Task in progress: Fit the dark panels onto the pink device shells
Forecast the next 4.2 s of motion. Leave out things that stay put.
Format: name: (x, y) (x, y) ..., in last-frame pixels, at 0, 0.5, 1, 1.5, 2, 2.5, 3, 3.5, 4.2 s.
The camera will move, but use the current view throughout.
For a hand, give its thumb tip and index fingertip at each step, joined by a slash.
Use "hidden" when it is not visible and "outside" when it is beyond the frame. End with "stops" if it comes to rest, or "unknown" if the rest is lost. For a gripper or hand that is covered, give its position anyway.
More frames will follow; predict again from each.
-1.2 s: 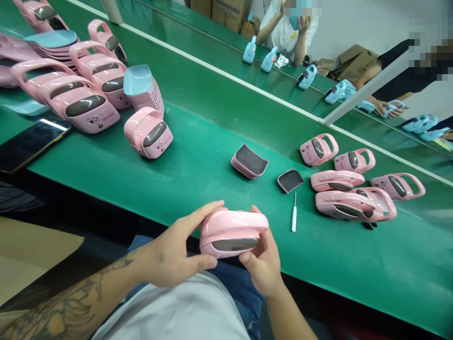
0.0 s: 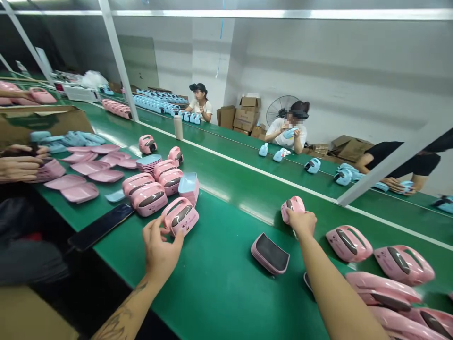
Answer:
pink device shell with handle: (292, 210) (305, 228) stops
pink device shell with handle: (180, 218) (197, 252) (220, 297) (223, 324) (217, 323) (215, 325) (213, 324) (211, 315) (202, 303)
right hand: (294, 208)/(301, 210) (323, 246)/(320, 248) outside outside outside outside outside outside outside/(278, 334)

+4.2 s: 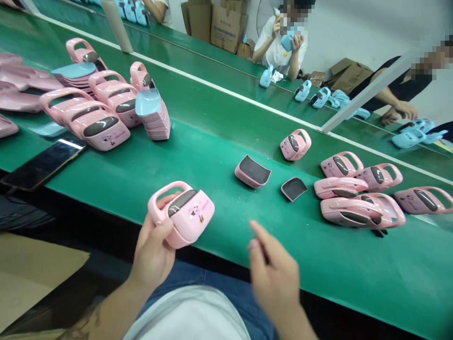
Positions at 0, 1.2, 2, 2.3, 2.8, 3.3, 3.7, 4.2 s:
pink device shell with handle: (183, 214) (212, 238) (214, 241) (217, 238) (219, 235) (214, 229) (210, 227) (208, 227)
curved pink panel with dark lining: hidden hidden hidden hidden (233, 246) (233, 240) (226, 232) (228, 244)
left hand: (175, 214)/(177, 196) (203, 219)/(217, 213) (212, 224)/(225, 215) (215, 223)/(225, 215) (224, 224)/(229, 215) (218, 216)/(227, 208) (212, 213)/(221, 204) (217, 220)/(216, 207)
right hand: (257, 242)/(252, 222) (219, 273)/(222, 224) (225, 274)/(227, 228) (220, 275)/(230, 220) (216, 270)/(224, 225) (228, 255)/(230, 218) (221, 249)/(224, 213) (226, 263)/(235, 224)

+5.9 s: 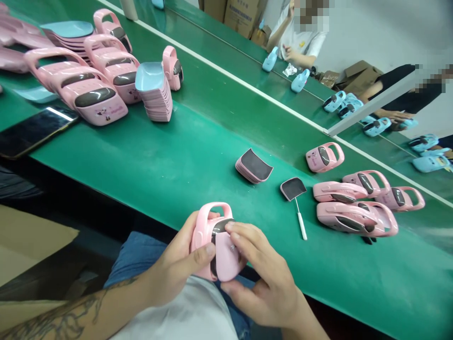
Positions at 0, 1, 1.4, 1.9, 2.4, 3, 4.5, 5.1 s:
pink device shell with handle: (214, 242) (213, 244) (214, 246) (209, 224) (208, 226) (208, 226) (202, 219) (215, 232)
curved pink panel with dark lining: (227, 257) (221, 263) (221, 266) hidden hidden hidden hidden hidden
left hand: (214, 243)/(221, 216) (224, 258)/(225, 219) (228, 269)/(228, 220) (202, 213)/(223, 202) (203, 224)/(219, 196) (212, 221)/(217, 203) (185, 235)/(196, 197) (206, 257)/(219, 204)
right hand: (227, 283)/(229, 236) (223, 284)/(218, 251) (222, 283)/(215, 258) (252, 228)/(246, 209) (215, 256)/(228, 208) (212, 254)/(209, 212) (223, 241)/(217, 207) (215, 262)/(232, 213)

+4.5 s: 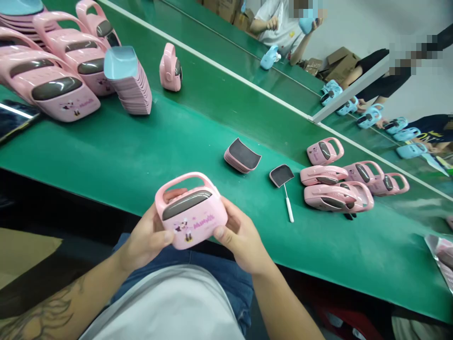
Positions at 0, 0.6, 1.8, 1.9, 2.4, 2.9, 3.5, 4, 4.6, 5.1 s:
pink device shell with handle: (191, 212) (206, 223) (209, 225) (213, 224) (212, 220) (210, 220) (219, 221) (244, 223) (245, 230) (279, 118)
left hand: (175, 228)/(184, 190) (199, 248)/(208, 195) (215, 248)/(222, 203) (215, 249)/(223, 203) (211, 239)/(218, 197) (213, 239)/(218, 202) (217, 240)/(227, 210) (217, 239)/(234, 193) (227, 246)/(237, 207) (200, 170)/(204, 165)
right hand: (213, 230)/(206, 198) (208, 252)/(221, 202) (215, 238)/(223, 204) (217, 237)/(224, 204) (214, 235)/(231, 201) (213, 232)/(227, 203) (219, 246)/(230, 201) (252, 244)/(259, 211) (244, 248)/(253, 217) (271, 119)/(275, 121)

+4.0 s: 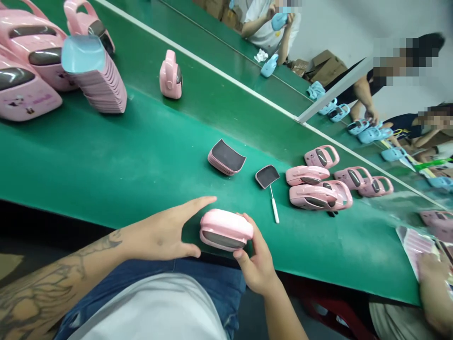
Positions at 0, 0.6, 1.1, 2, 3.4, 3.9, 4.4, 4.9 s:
pink device shell with handle: (226, 230) (228, 237) (262, 119) (272, 127) stops
pink device shell with handle: (171, 76) (171, 76) (171, 76) (171, 57) hidden (164, 219) (164, 226) (167, 225)
curved pink panel with dark lining: (228, 156) (228, 156) (228, 156) (228, 156) (194, 207) (177, 236) hidden hidden
left hand: (199, 249)/(217, 198) (210, 255)/(221, 212) (179, 175)/(185, 169) (185, 68)/(177, 72) unknown
right hand: (235, 252)/(243, 216) (228, 254)/(238, 222) (255, 120)/(259, 123) (250, 159)/(245, 163) (205, 217)/(204, 221) (178, 245)/(171, 240) (163, 268)/(193, 203) (166, 266)/(195, 205)

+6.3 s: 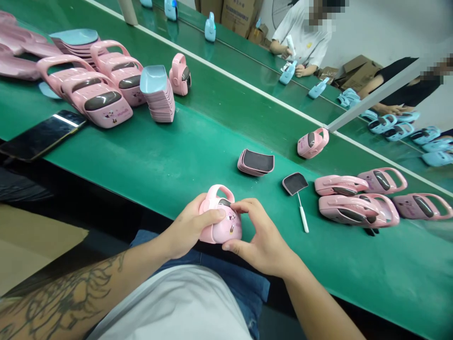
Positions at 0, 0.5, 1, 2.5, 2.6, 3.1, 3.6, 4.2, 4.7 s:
pink device shell with handle: (219, 215) (220, 214) (217, 209) (201, 210) (201, 211) (203, 218) (212, 217) (296, 152) (272, 169)
left hand: (229, 210)/(232, 196) (227, 207)/(230, 196) (226, 196)/(230, 195) (171, 181)/(197, 188) (169, 178)/(197, 188) (171, 185)/(204, 197) (183, 185)/(213, 196) (252, 140)/(246, 137) (263, 189)/(248, 134)
right hand: (223, 245)/(230, 209) (219, 246)/(228, 209) (223, 228)/(229, 198) (202, 245)/(223, 199) (201, 245)/(224, 199) (203, 250)/(219, 204) (213, 248)/(234, 201) (297, 159)/(301, 153) (282, 180)/(290, 152)

